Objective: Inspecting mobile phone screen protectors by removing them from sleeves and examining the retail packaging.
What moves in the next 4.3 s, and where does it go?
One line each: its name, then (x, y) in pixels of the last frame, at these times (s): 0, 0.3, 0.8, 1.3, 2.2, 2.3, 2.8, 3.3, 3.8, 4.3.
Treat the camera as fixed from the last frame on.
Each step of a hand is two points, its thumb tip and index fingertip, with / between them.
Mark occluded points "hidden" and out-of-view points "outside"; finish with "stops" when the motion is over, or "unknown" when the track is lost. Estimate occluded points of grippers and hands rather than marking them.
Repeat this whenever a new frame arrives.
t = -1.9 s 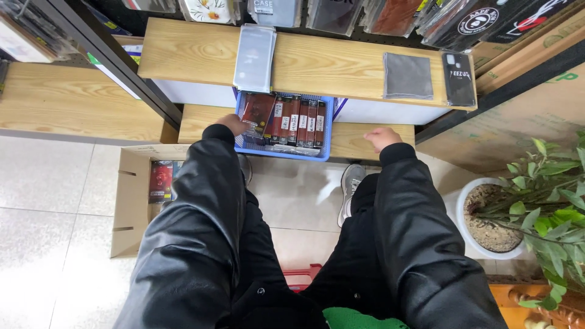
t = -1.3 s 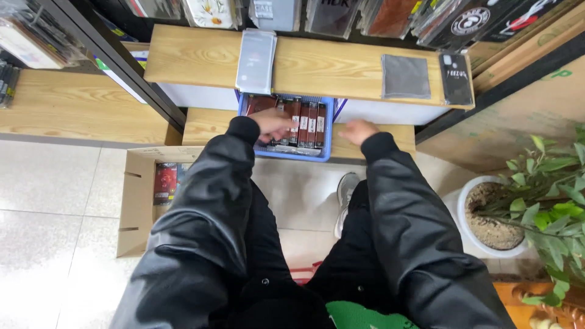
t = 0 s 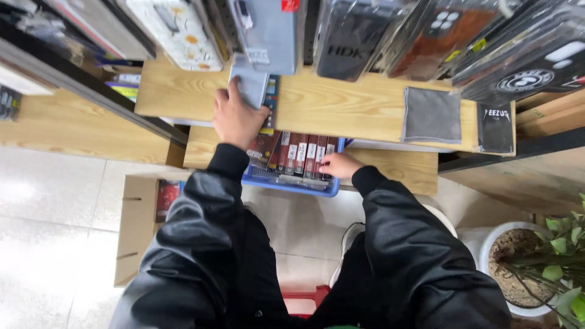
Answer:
stack of screen protectors in white sleeves: (248, 87) (264, 94) (332, 112) (339, 105) (321, 104) (321, 107) (321, 107) (325, 104) (319, 159) (304, 187)
left hand: (261, 112)/(237, 78) (273, 123)/(250, 89) (337, 150)/(304, 103) (334, 131)/(321, 91) (310, 114)/(310, 109) (310, 115)/(310, 109) (308, 116)/(309, 108) (317, 115)/(315, 101) (308, 164)/(305, 158) (295, 193)/(325, 169)
right hand: (319, 168)/(321, 164) (307, 169)/(308, 165) (320, 127)/(327, 118) (333, 112)/(345, 99) (412, 116)/(420, 101) (412, 116)/(421, 101) (415, 115)/(421, 115) (323, 121)/(332, 104) (307, 187)/(305, 195) (302, 211)/(297, 227)

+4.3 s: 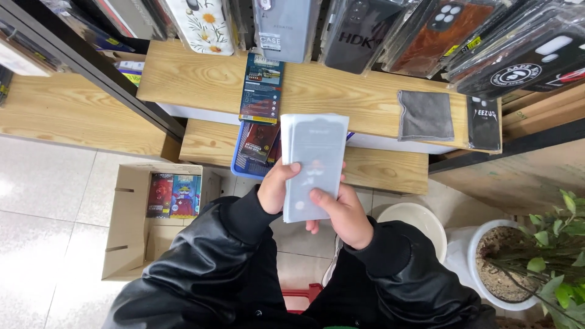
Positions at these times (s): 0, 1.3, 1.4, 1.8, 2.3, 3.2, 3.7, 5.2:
stack of screen protectors in white sleeves: (314, 166) (323, 158) (323, 158) (323, 158) (321, 151) (323, 150) (323, 148) (327, 140)
left hand: (307, 167)/(333, 150) (310, 161)/(316, 143) (313, 162)/(316, 141) (309, 162)/(314, 140) (300, 147)/(299, 128) (291, 140)/(303, 137) (274, 135)/(300, 129) (276, 128)/(287, 125)
right hand: (311, 190)/(306, 206) (316, 184)/(307, 201) (316, 182)/(307, 201) (315, 183)/(306, 201) (327, 171)/(312, 188) (328, 170)/(315, 185) (334, 167)/(317, 181) (342, 163)/(325, 173)

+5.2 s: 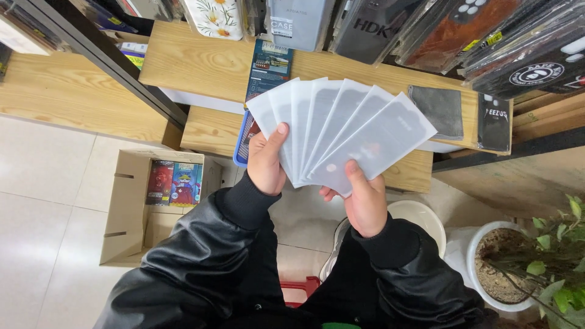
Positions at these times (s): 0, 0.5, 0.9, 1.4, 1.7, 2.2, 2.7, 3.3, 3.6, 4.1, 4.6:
stack of screen protectors in white sleeves: (336, 133) (337, 129) (338, 138) (324, 145) (325, 149) (303, 148) (362, 131) (393, 125) (404, 123) (376, 130) (419, 154)
teal screen protector retail box: (271, 71) (271, 71) (271, 71) (271, 71) (271, 71) (271, 71) (271, 71) (315, 110) (342, 164) (321, 183) (321, 174)
left hand: (285, 119)/(296, 116) (270, 113)/(292, 101) (277, 118)/(297, 98) (327, 151)/(321, 135) (323, 162)/(317, 131) (332, 168)/(283, 106) (318, 129)/(304, 94) (305, 143)/(295, 102) (329, 201)/(330, 149) (306, 164)/(312, 129) (309, 168)/(327, 144)
right hand: (351, 158)/(332, 167) (358, 154)/(339, 163) (339, 171)/(335, 179) (320, 166)/(328, 165) (316, 177)/(319, 178) (319, 167)/(324, 149) (338, 155)/(329, 163) (370, 141)/(357, 142) (383, 138)/(372, 131) (356, 153)/(350, 141) (364, 170)/(381, 153)

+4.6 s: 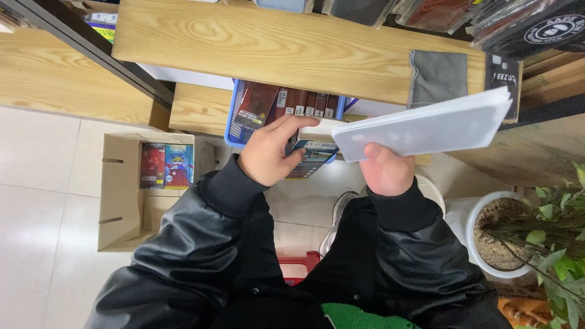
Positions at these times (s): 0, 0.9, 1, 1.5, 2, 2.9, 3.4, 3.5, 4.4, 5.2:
stack of screen protectors in white sleeves: (420, 126) (384, 150) (381, 154) (364, 147) (344, 145) (323, 134) hidden hidden hidden hidden
teal screen protector retail box: (313, 154) (309, 150) (307, 150) (304, 147) (309, 147) (316, 153) (315, 169) (314, 172) (316, 188) (317, 185)
left hand: (302, 146)/(320, 119) (296, 150)/(310, 126) (296, 148)/(310, 125) (298, 149)/(311, 132) (296, 151)/(304, 135) (306, 149)/(301, 115) (305, 150)/(301, 126) (304, 151)/(299, 128) (307, 150)/(305, 129) (306, 150)/(300, 137)
right hand: (361, 146)/(379, 127) (339, 154)/(347, 135) (335, 154)/(346, 132) (327, 154)/(338, 136) (323, 153)/(336, 138) (341, 141)/(349, 123) (343, 142)/(355, 130) (341, 142)/(350, 134) (350, 145)/(344, 141) (346, 140)/(363, 143)

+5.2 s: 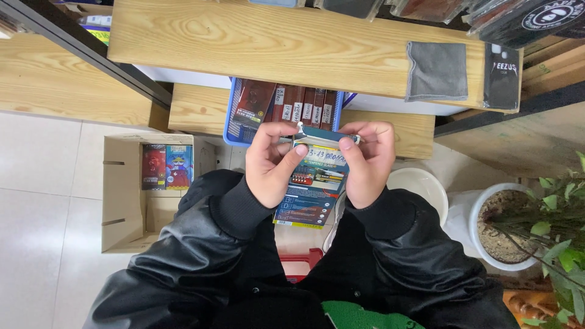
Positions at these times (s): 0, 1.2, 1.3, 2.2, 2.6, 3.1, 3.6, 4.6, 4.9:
teal screen protector retail box: (314, 181) (312, 179) (312, 179) (312, 184) (312, 186) (313, 186) (312, 186) (291, 145) (290, 140)
left hand: (303, 146)/(297, 134) (301, 144)/(301, 121) (302, 144)/(302, 121) (310, 145)/(313, 126) (306, 147)/(310, 146) (308, 150)/(306, 160) (320, 148)/(311, 144) (293, 120)/(279, 100) (293, 121)/(278, 100)
right hand: (342, 136)/(359, 138) (347, 133)/(353, 134) (347, 134)/(351, 133) (341, 141)/(337, 138) (334, 146)/(330, 148) (340, 154)/(331, 158) (334, 150)/(329, 152) (288, 163)/(283, 153) (291, 155)/(292, 145)

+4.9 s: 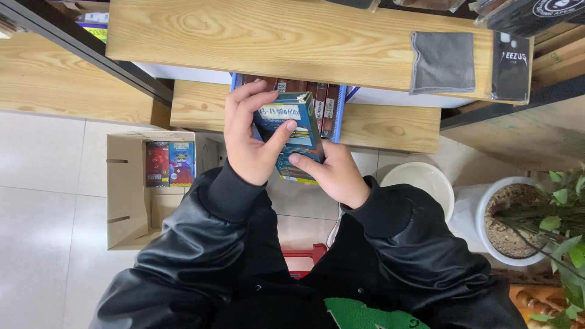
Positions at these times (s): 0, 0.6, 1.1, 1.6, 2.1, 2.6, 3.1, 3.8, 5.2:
teal screen protector retail box: (290, 135) (285, 132) (283, 132) (283, 130) (283, 127) (282, 128) stops
left hand: (292, 116)/(275, 95) (280, 117)/(267, 108) (272, 112)/(267, 113) (271, 106)/(265, 107) (268, 102)/(259, 104) (273, 107)/(261, 104) (268, 105)/(261, 103) (270, 104)/(266, 107) (270, 106)/(260, 112)
right hand: (292, 151)/(292, 141) (297, 148)/(306, 146) (299, 149)/(304, 139) (298, 147)/(306, 136) (298, 148)/(307, 135) (298, 149)/(305, 136) stops

